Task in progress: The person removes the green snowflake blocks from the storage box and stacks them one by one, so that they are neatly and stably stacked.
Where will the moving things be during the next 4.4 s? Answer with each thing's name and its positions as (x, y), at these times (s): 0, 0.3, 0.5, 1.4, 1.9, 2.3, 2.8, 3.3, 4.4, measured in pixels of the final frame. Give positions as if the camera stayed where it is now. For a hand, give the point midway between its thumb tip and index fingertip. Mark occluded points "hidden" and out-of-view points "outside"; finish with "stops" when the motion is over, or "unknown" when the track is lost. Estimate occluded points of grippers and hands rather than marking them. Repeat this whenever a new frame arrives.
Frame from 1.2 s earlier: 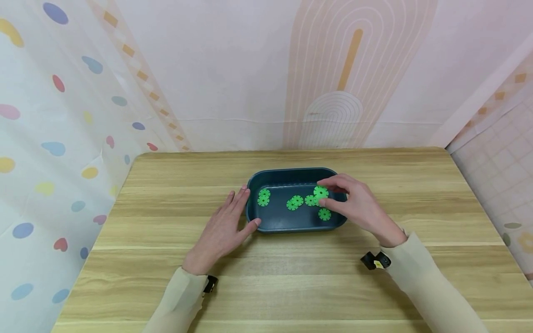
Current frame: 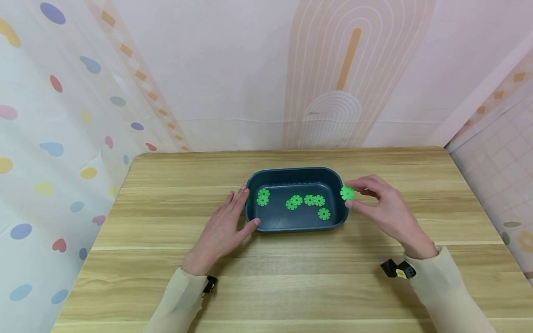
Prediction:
green snowflake block: (348, 193) (354, 193) (359, 194) (365, 198) (366, 201) (363, 204) stops
right hand: (332, 193) (338, 193) (342, 194) (350, 198) (351, 201) (349, 204) (347, 206) (347, 207) (349, 200)

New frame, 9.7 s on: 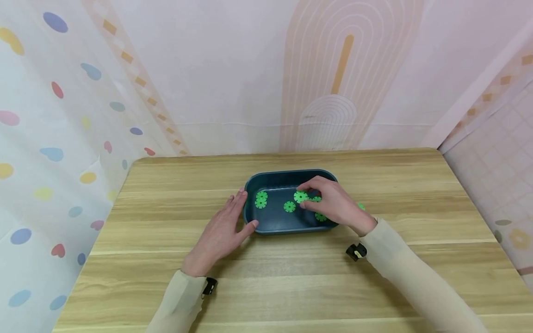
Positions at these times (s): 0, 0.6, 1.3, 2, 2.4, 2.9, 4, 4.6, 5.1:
green snowflake block: (301, 197) (310, 195) (324, 196) (343, 193) (351, 195) (360, 196) (361, 203) stops
right hand: (286, 197) (296, 197) (309, 197) (328, 194) (336, 196) (346, 196) (347, 203) stops

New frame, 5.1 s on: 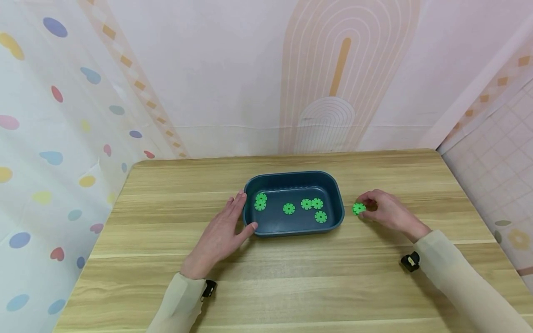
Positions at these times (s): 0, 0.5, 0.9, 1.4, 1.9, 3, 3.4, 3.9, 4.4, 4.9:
right hand: (345, 208) (344, 210) (343, 210) (343, 210) (343, 210) (341, 193) (328, 195) (309, 197) (292, 199) unknown

